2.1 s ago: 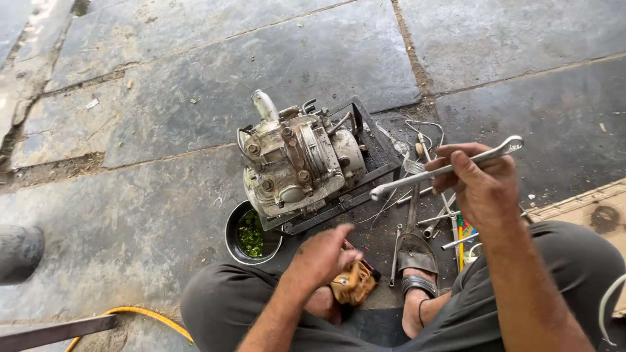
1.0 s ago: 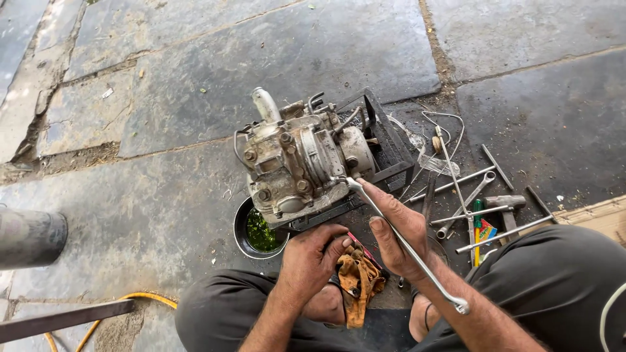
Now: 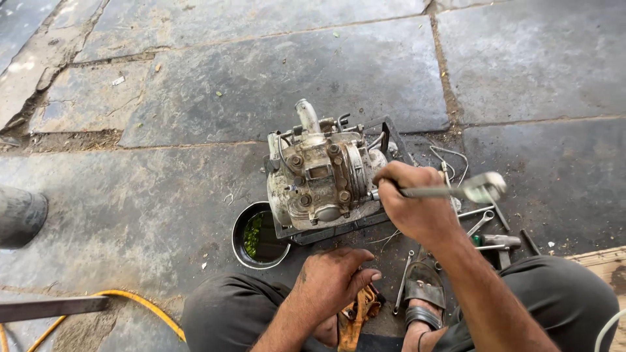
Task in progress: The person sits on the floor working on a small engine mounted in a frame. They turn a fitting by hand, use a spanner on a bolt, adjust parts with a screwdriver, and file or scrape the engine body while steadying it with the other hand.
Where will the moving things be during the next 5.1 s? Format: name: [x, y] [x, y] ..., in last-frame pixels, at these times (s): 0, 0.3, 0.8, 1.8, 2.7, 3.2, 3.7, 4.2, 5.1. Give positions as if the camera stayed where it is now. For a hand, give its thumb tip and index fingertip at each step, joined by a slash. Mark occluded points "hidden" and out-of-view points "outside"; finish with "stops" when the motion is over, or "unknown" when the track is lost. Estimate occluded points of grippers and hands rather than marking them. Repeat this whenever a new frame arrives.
long silver ring spanner: [435, 193] [397, 147] [394, 254] [391, 257] [406, 256] [451, 187] [402, 195] [399, 192] [426, 77]
right hand: [386, 182]/[380, 182] [376, 171]/[368, 171] [371, 216]/[373, 202] [369, 215]/[375, 196] [371, 204]/[368, 196] [387, 169]/[385, 171] [367, 160]/[370, 138] [365, 151]/[358, 139] [382, 88]/[382, 107]

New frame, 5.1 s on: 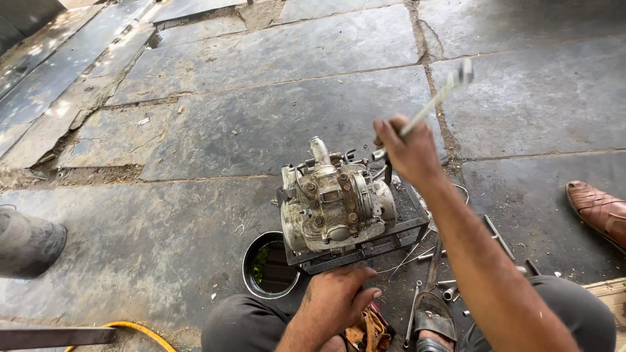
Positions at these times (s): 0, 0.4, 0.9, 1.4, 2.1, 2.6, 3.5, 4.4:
long silver ring spanner: [423, 113] [431, 215] [392, 223] [380, 185] [368, 116] [445, 209] [400, 242] [443, 241]
left hand: [378, 294]/[372, 276] [337, 231]/[328, 219] [339, 172]/[337, 156] [335, 177]/[337, 160] [333, 180]/[337, 159] [336, 180]/[340, 162] [342, 185]/[344, 168] [379, 241]/[340, 164]
right hand: [384, 123]/[384, 139] [378, 168]/[376, 171] [393, 187]/[381, 165] [388, 165]/[373, 164] [369, 142]/[364, 155] [396, 152]/[388, 153] [385, 182]/[379, 186] [409, 190]/[406, 181]

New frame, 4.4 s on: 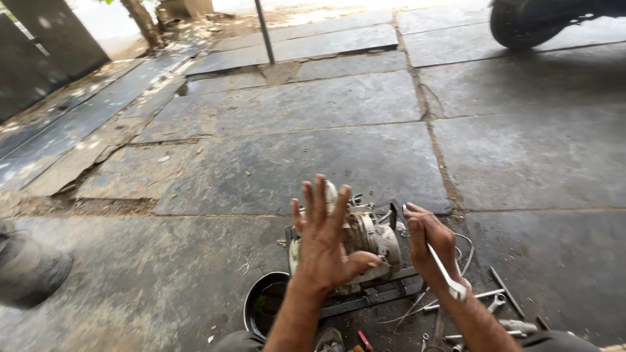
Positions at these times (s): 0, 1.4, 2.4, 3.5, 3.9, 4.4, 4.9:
long silver ring spanner: [433, 254] [439, 240] [471, 253] [491, 293] stops
left hand: [379, 265]/[344, 189] [337, 205]/[341, 206] [367, 220]/[362, 201] stops
right hand: [410, 219]/[407, 212] [438, 255]/[438, 255] [447, 265]/[448, 265] [436, 236]/[435, 237] [378, 241]/[380, 235] [392, 232]/[391, 227] outside/[360, 336]

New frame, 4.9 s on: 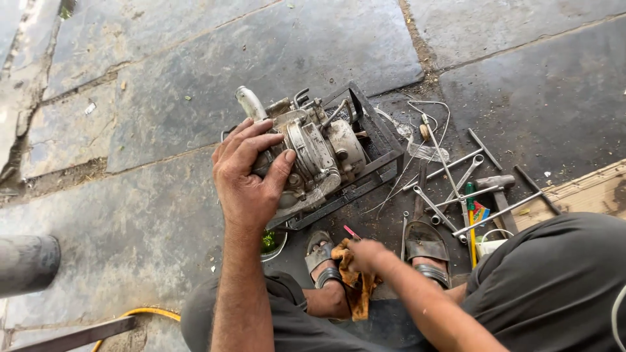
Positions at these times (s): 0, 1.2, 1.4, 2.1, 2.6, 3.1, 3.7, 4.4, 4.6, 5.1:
orange rag: [355, 274] [353, 171] [374, 180] [350, 141] [343, 135] [356, 115] [387, 134] [470, 211] [455, 204] [455, 204]
left hand: [291, 156]/[279, 138] [294, 157]/[281, 136] [292, 157]/[279, 137] [296, 161]/[274, 129] [293, 163]/[272, 132] [295, 165]/[276, 134] [292, 160]/[268, 124] [281, 159]/[258, 126] [282, 158]/[253, 126] [290, 161]/[253, 129]
right hand: [352, 270]/[353, 249] [345, 171]/[333, 144] [357, 159]/[336, 153] [321, 101]/[324, 103] [324, 109]/[308, 102] [318, 133]/[321, 119] [374, 94]/[374, 92] [444, 181]/[443, 177] [450, 119]/[449, 113] [429, 173]/[435, 181]

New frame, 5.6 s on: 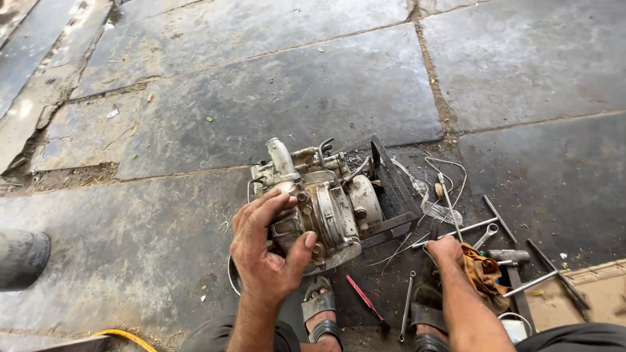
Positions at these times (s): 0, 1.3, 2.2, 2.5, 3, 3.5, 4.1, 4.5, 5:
flat dark metal scraper blade: [432, 244] [318, 145] [334, 125] [321, 136] [367, 122] [298, 155] [387, 132] [360, 131] [369, 136]
left hand: [309, 230]/[281, 195] [314, 239]/[293, 208] [308, 237]/[288, 205] stops
right hand: [426, 244]/[441, 244] [335, 152]/[327, 155] [339, 145]/[338, 149] [338, 151]/[335, 150] [346, 138]/[344, 145] [325, 169]/[324, 159] [346, 148]/[346, 153] [327, 152]/[328, 159] [337, 153]/[339, 156]

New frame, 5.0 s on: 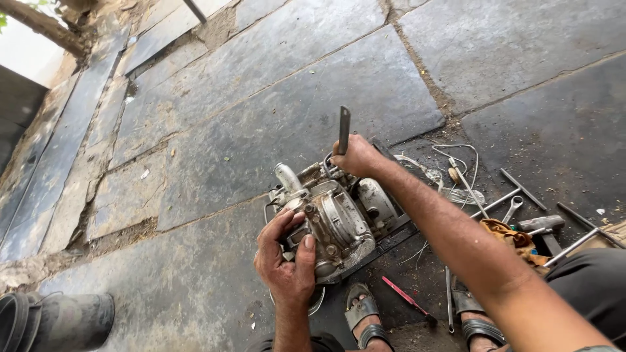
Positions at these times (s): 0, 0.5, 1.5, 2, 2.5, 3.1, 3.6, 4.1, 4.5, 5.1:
flat dark metal scraper blade: [343, 135] [347, 135] [372, 142] [364, 139] [381, 132] [361, 141] [368, 131] [357, 153] [384, 139] [373, 144]
right hand: [333, 160]/[336, 162] [326, 166]/[327, 162] [349, 174]/[346, 169] [347, 172]/[346, 171] [361, 165]/[362, 163] [346, 177]/[345, 173] [350, 154]/[356, 157] [351, 156]/[354, 161] [355, 171]/[355, 169] [350, 178]/[350, 176]

